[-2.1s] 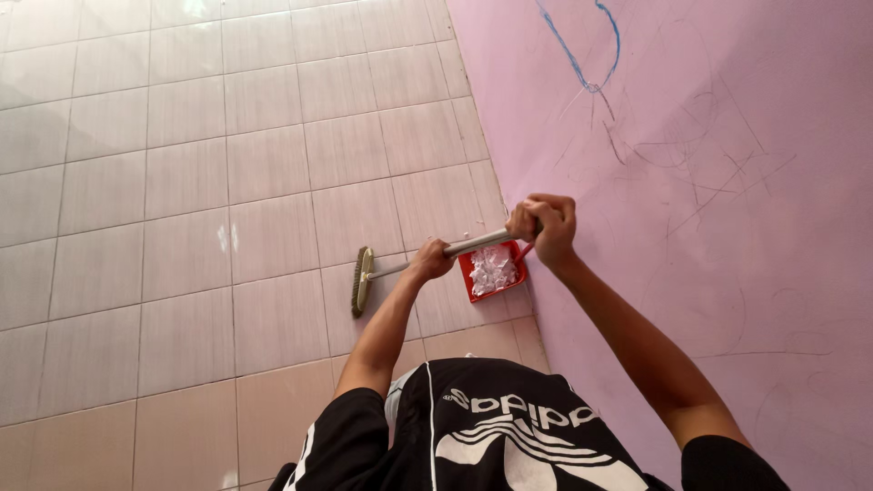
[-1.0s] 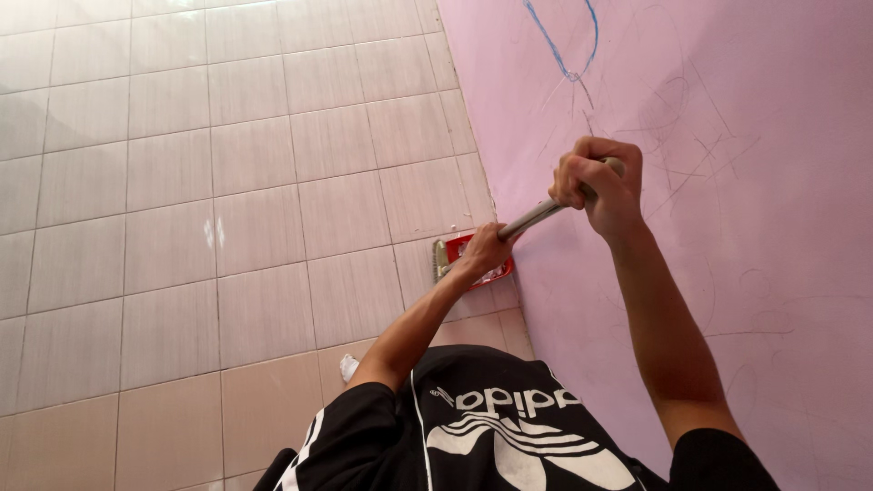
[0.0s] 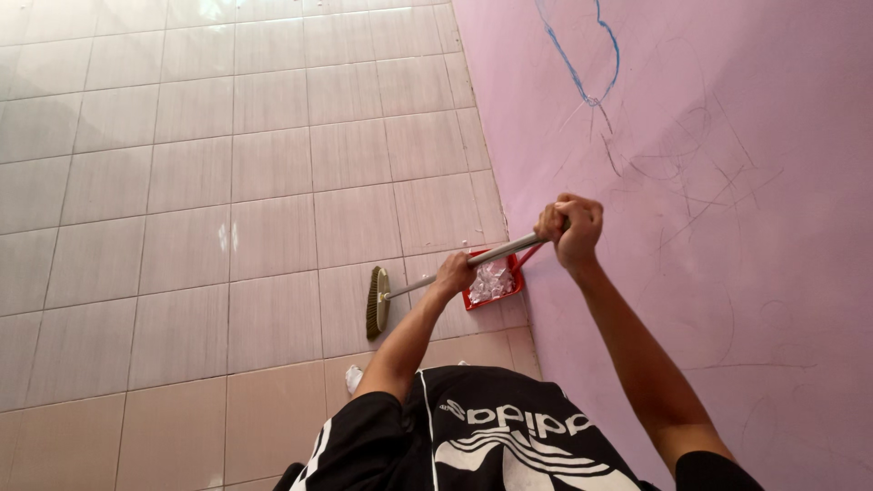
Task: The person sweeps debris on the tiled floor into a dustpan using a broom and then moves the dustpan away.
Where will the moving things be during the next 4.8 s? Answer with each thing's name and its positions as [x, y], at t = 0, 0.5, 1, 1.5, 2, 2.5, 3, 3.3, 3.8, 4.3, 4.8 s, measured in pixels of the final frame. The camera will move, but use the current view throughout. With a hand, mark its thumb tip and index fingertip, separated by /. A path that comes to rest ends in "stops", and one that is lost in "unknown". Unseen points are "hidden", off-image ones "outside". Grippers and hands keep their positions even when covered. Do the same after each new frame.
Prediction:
broom with metal handle: [475, 261] [516, 250] [556, 256] [510, 281] [408, 318] [355, 331] [358, 348] [364, 338] [338, 311] [248, 258] [209, 222]
left hand: [476, 263]/[476, 266] [517, 253]/[516, 258] [559, 257]/[549, 267] [512, 285]/[505, 292] [412, 318]/[409, 327] [368, 328]/[366, 337] [373, 339]/[370, 347] [372, 334]/[370, 344] [345, 315]/[344, 329] [271, 271]/[273, 279] [250, 241]/[249, 251]
right hand: [562, 204]/[568, 225] [597, 186]/[607, 207] [646, 196]/[652, 224] [647, 220]/[638, 240] [483, 255]/[491, 274] [394, 281]/[413, 293] [390, 286]/[413, 298] [392, 265]/[417, 275] [352, 225]/[380, 235] [234, 172]/[262, 178] [169, 114]/[198, 124]

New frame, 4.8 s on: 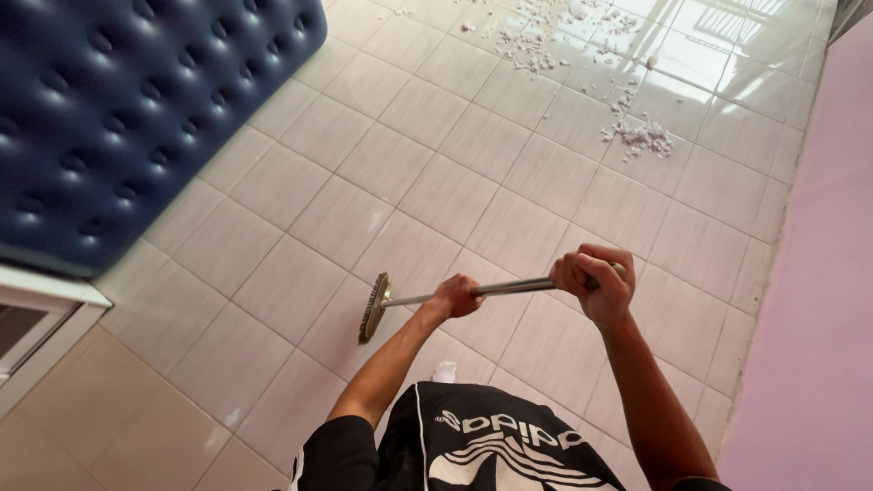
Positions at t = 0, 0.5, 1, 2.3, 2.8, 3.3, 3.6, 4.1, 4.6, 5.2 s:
broom with metal handle: [484, 291] [477, 245] [483, 177] outside outside outside outside outside outside outside
left hand: [481, 294]/[472, 299] [477, 259]/[466, 265] [475, 205]/[469, 212] [471, 45]/[463, 51] [463, 21]/[458, 29] outside outside outside outside outside
right hand: [584, 257]/[595, 283] [580, 200]/[588, 222] [574, 108]/[582, 127] outside outside outside outside outside outside outside

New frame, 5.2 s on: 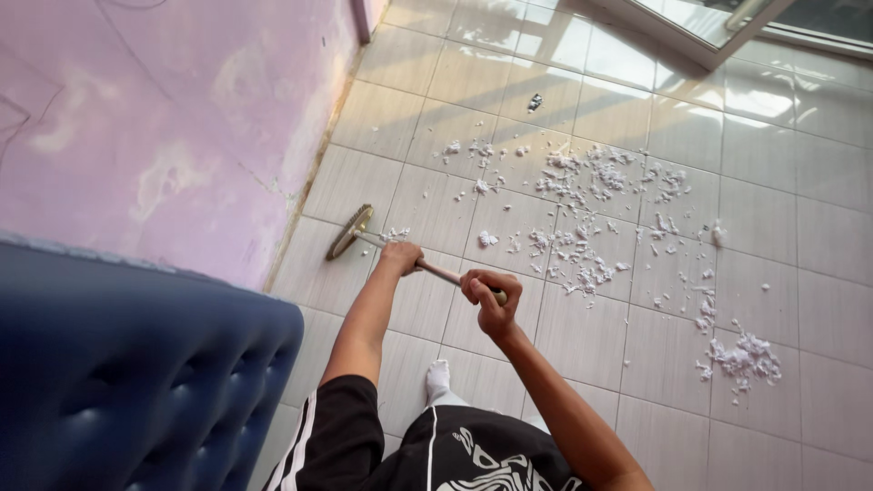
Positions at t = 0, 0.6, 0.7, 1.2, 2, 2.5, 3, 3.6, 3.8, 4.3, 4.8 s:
broom with metal handle: [426, 266] [416, 270] [426, 274] [491, 318] [596, 385] [537, 351] [503, 340] [475, 315] [479, 314] [493, 326] [524, 400]
left hand: [421, 271]/[417, 265] [410, 275]/[411, 272] [421, 278]/[422, 273] [478, 314]/[479, 309] [573, 369]/[569, 368] [521, 346]/[513, 342] [492, 346]/[485, 340] [476, 326]/[464, 325] [476, 327]/[466, 326] [482, 332]/[475, 329] [513, 393]/[509, 392]
right hand: [474, 279]/[479, 300] [453, 276]/[456, 301] [467, 278]/[468, 304] [568, 346]/[573, 374] [763, 476]/outside [667, 427]/[657, 431] [591, 390]/[574, 386] [524, 340]/[517, 360] [532, 338]/[524, 358] [555, 362]/[543, 383] [603, 464]/[587, 485]

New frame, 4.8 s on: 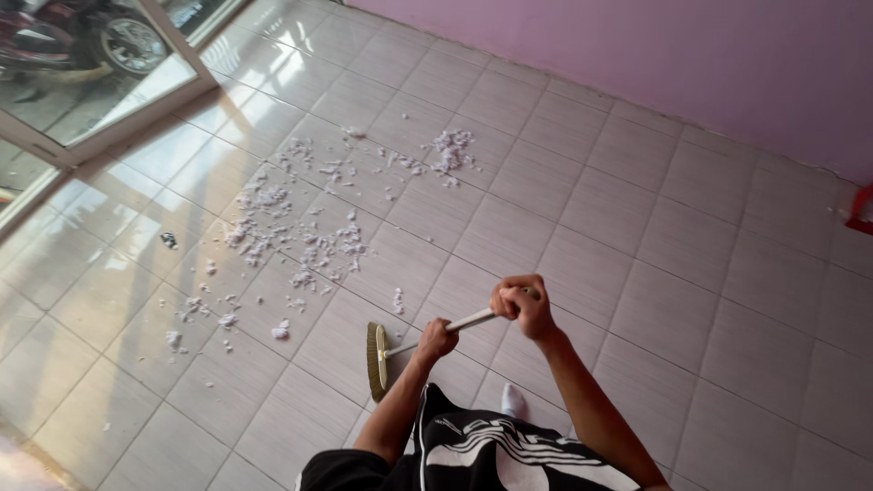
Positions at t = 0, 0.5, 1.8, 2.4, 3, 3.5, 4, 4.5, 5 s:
broom with metal handle: [456, 326] [554, 343] [457, 299] [448, 297] [461, 310] [583, 334] [608, 361] [526, 358] [501, 360]
left hand: [456, 326]/[455, 329] [542, 340]/[538, 341] [452, 301]/[447, 303] [444, 302]/[444, 303] [453, 310]/[453, 309] [569, 322]/[564, 321] [586, 346]/[574, 353] [509, 347]/[503, 352] [493, 350]/[486, 356]
right hand: [507, 291]/[520, 311] [655, 328]/[661, 355] [525, 299]/[528, 312] [511, 296]/[513, 312] [519, 309]/[524, 327] [676, 341]/[684, 364] [778, 402]/[781, 427] [627, 351]/[626, 366] [558, 364]/[565, 378]

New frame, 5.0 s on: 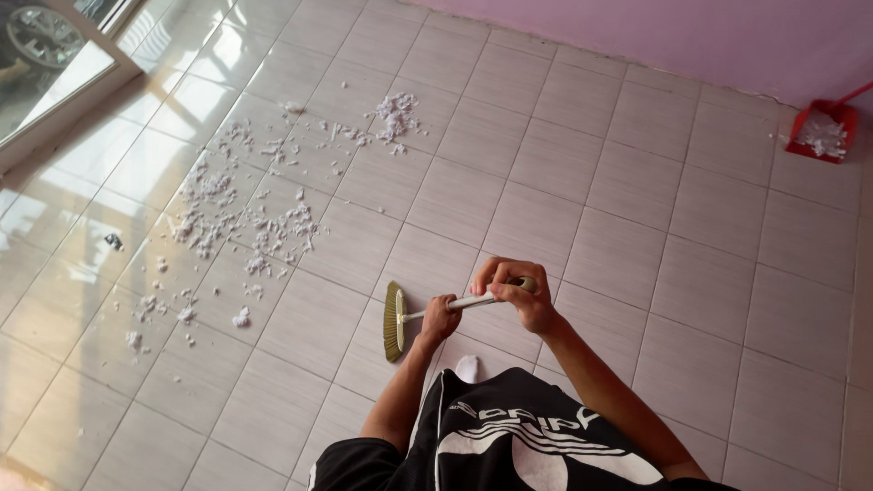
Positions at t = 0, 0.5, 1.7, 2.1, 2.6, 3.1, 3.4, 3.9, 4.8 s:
broom with metal handle: [460, 304] [459, 301] [640, 254] [642, 258] [520, 264] [459, 256] [450, 250] [445, 242] [494, 240]
left hand: [460, 301]/[454, 308] [456, 302]/[454, 307] [618, 254]/[614, 249] [617, 263]/[609, 265] [501, 266]/[495, 268] [450, 258]/[446, 258] [446, 259]/[443, 258] [451, 248]/[446, 250] [493, 251]/[490, 250]
right hand: [497, 289]/[507, 302] [495, 276]/[513, 294] [749, 219]/[771, 246] [836, 223]/[843, 245] [629, 265]/[636, 283] [526, 259]/[533, 277] [501, 245]/[511, 265] [486, 235]/[495, 254] [547, 210]/[557, 230]

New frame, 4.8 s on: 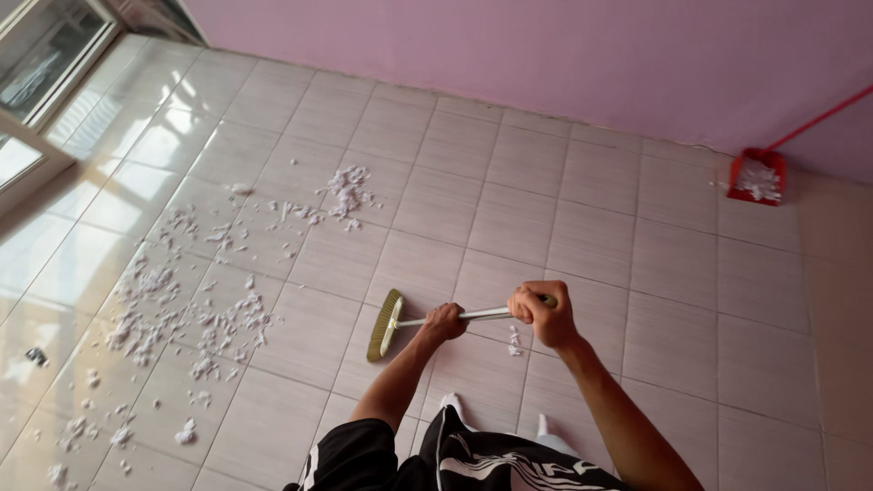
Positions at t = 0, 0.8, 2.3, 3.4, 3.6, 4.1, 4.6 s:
broom with metal handle: [468, 315] [639, 319] [602, 359] [567, 362] [547, 369] [568, 366] [679, 316]
left hand: [468, 318]/[465, 317] [624, 320]/[614, 321] [588, 349]/[578, 348] [554, 351]/[547, 354] [530, 358]/[525, 360] [556, 358]/[545, 362] [652, 311]/[645, 311]
right hand: [521, 294]/[533, 316] [759, 285]/[782, 311] [729, 342]/[753, 361] [690, 333]/[697, 345] [671, 342]/[664, 351] [666, 325]/[677, 341] [816, 257]/[827, 278]

